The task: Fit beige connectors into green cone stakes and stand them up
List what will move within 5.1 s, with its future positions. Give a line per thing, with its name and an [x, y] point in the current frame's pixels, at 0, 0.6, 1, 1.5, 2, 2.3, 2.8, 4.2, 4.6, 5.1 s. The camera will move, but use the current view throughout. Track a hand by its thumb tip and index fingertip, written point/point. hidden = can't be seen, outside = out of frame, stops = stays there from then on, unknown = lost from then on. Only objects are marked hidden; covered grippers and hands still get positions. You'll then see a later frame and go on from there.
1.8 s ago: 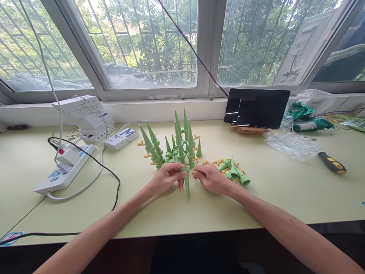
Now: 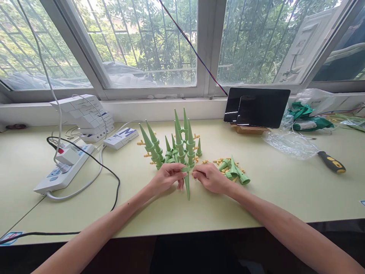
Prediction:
left hand: [189, 174]/[189, 177] [188, 175]/[189, 177] [188, 175]/[190, 177] [188, 174]/[189, 176] [188, 174]/[191, 176] [188, 175]/[190, 175] [187, 173]/[191, 173] [187, 172]/[187, 173] [186, 169]/[187, 171] [182, 165]/[180, 172]
right hand: [194, 173]/[198, 181] [194, 173]/[198, 182] [193, 173]/[198, 181] [193, 173]/[198, 181] [192, 174]/[197, 181] [193, 173]/[197, 181] [193, 173]/[196, 181] [197, 169]/[200, 176] [206, 157]/[207, 164] [207, 160]/[202, 161]

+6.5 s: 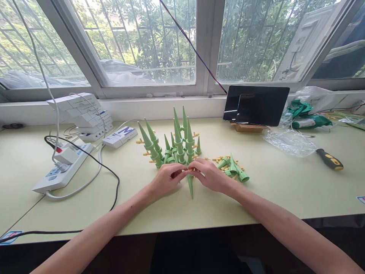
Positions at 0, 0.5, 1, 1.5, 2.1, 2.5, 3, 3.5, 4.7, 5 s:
green cone stake: [190, 184] [190, 184] [190, 184] [190, 184] [190, 184] [187, 180] [187, 176] [187, 176] [186, 179] [186, 179]
beige valve connector: [194, 176] [194, 176] [194, 176] [194, 176] [194, 175] [192, 169] stops
small beige connector piece: [189, 170] [190, 168] [189, 168] [194, 164] [194, 162] [195, 159] [196, 160] [194, 164] hidden hidden
left hand: [187, 171]/[187, 174] [186, 170]/[188, 173] [186, 170]/[187, 174] [189, 174]/[191, 167] [187, 170]/[187, 169] [185, 166]/[183, 167] [183, 165]/[181, 165] [183, 165]/[182, 165] [184, 168]/[184, 167] [185, 168]/[184, 167]
right hand: [191, 171]/[189, 173] [192, 170]/[189, 171] [192, 170]/[191, 172] [196, 167]/[195, 168] [196, 166]/[194, 168] [198, 164]/[195, 165] [199, 164]/[197, 166] [195, 165]/[193, 167] [192, 170]/[193, 172] [193, 169]/[193, 174]

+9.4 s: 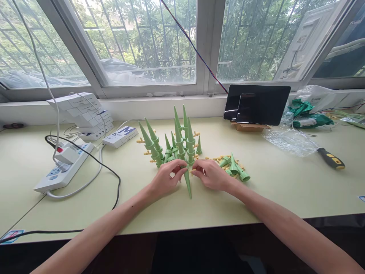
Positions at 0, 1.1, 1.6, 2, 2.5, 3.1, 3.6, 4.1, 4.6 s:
green cone stake: [188, 181] [188, 183] [187, 180] [187, 182] [187, 182] [187, 182] [187, 182] [187, 168] [187, 168]
right hand: [193, 172]/[195, 174] [193, 171]/[195, 176] [193, 171]/[193, 173] [194, 170]/[197, 177] [193, 168]/[198, 178] [191, 173]/[193, 177] [192, 173]/[193, 177] [194, 163]/[197, 175] [194, 165]/[201, 176]

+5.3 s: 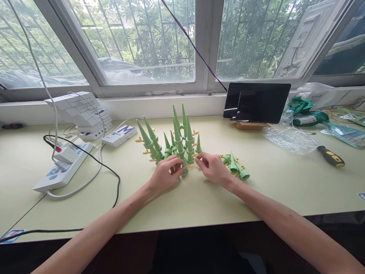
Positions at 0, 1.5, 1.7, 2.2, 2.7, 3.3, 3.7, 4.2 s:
green cone stake: [185, 165] [190, 160] [189, 161] [185, 159] [191, 168] [210, 125] [200, 130] [199, 136]
beige valve connector: [190, 166] [193, 165] [193, 165] [192, 161] [193, 152] [195, 141] [197, 133] [196, 134]
left hand: [186, 168]/[183, 169] [184, 167]/[184, 164] [184, 167]/[183, 165] [185, 168]/[182, 167] [187, 174]/[189, 174] [186, 171]/[186, 176] stops
right hand: [196, 160]/[197, 164] [200, 159]/[198, 160] [198, 161]/[195, 161] [196, 164]/[192, 159] [190, 168]/[193, 171] [210, 122]/[210, 126] [200, 126]/[203, 131] [199, 134]/[205, 137]

